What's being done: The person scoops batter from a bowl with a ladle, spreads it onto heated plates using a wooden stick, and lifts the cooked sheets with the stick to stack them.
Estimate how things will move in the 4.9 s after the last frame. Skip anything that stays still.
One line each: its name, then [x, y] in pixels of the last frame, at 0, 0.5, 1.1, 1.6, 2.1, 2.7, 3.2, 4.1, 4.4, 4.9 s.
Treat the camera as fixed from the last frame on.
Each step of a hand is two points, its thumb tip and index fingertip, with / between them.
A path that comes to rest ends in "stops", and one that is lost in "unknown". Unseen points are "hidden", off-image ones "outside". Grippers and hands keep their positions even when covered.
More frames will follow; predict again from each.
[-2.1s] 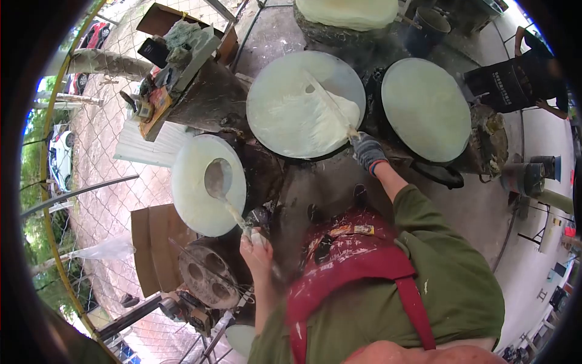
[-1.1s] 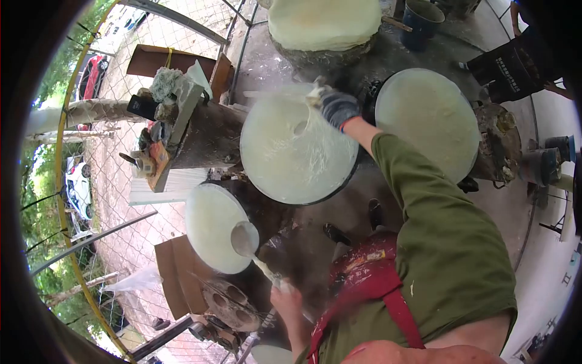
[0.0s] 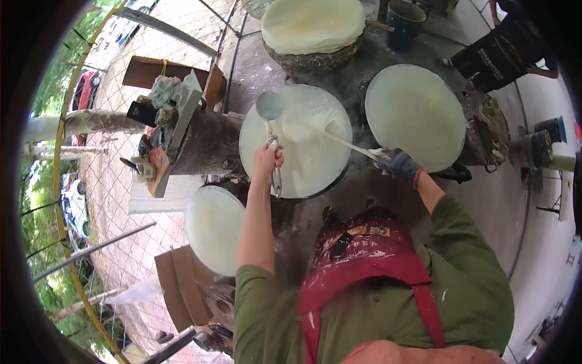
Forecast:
metal ladle: [273, 143] [280, 177] [246, 211] [249, 292] [242, 301] [278, 339] outside outside outside outside
long wooden spreading stick: [349, 146] [340, 178] [339, 167] [319, 221] [355, 224] [338, 223] [308, 344] outside outside outside
left hand: [276, 145]/[281, 149] [287, 180]/[291, 179] [241, 228]/[256, 226] [255, 309]/[262, 306] [240, 313]/[248, 315] [288, 346]/[297, 347] outside outside outside outside
right hand: [374, 156]/[373, 159] [340, 182]/[341, 189] [350, 175]/[351, 164] [366, 218]/[367, 208] [375, 260]/[381, 245] [378, 255]/[375, 242] [348, 326]/[336, 322] outside [400, 363]/[394, 362] [377, 361]/[377, 361]

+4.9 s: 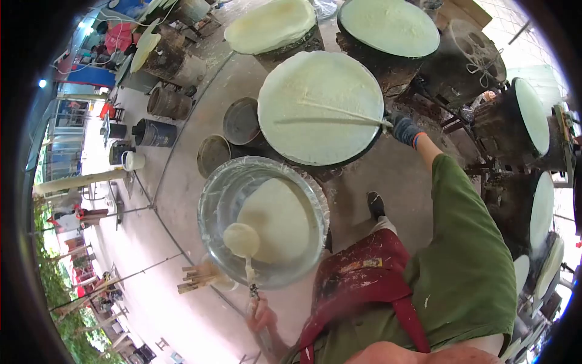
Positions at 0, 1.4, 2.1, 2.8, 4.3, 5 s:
metal ladle: [251, 278] [285, 235] [277, 342] [216, 306] outside outside
long wooden spreading stick: [346, 113] [303, 259] [307, 348] [335, 337] [416, 356] [412, 357]
left hand: [252, 305]/[256, 300] [280, 250]/[280, 249] [272, 347]/[281, 350] [213, 307]/[223, 309] outside outside
right hand: [388, 130]/[384, 129] [308, 284]/[309, 287] outside outside/[354, 352] outside outside/[394, 362]

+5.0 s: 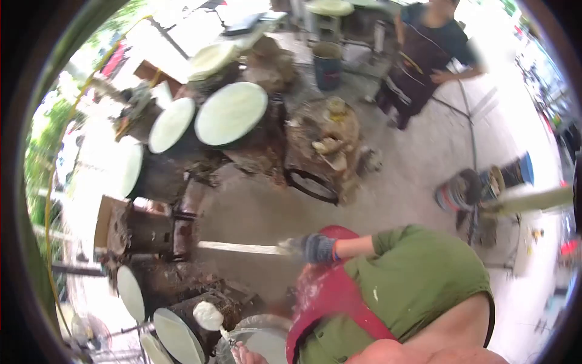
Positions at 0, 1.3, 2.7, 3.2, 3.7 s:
metal ladle: [226, 338] [220, 327] [223, 291] [216, 251] [213, 263]
long wooden spreading stick: [246, 248] [269, 255] [297, 207] [415, 131] [330, 160]
left hand: [233, 328]/[241, 323] [226, 317]/[232, 309] [227, 277]/[237, 271] [229, 240]/[237, 235] [224, 244]/[230, 238]
right hand: [291, 263]/[281, 249] [311, 278]/[307, 264] [334, 244]/[332, 229] [412, 162]/[412, 162] [355, 200]/[354, 189]

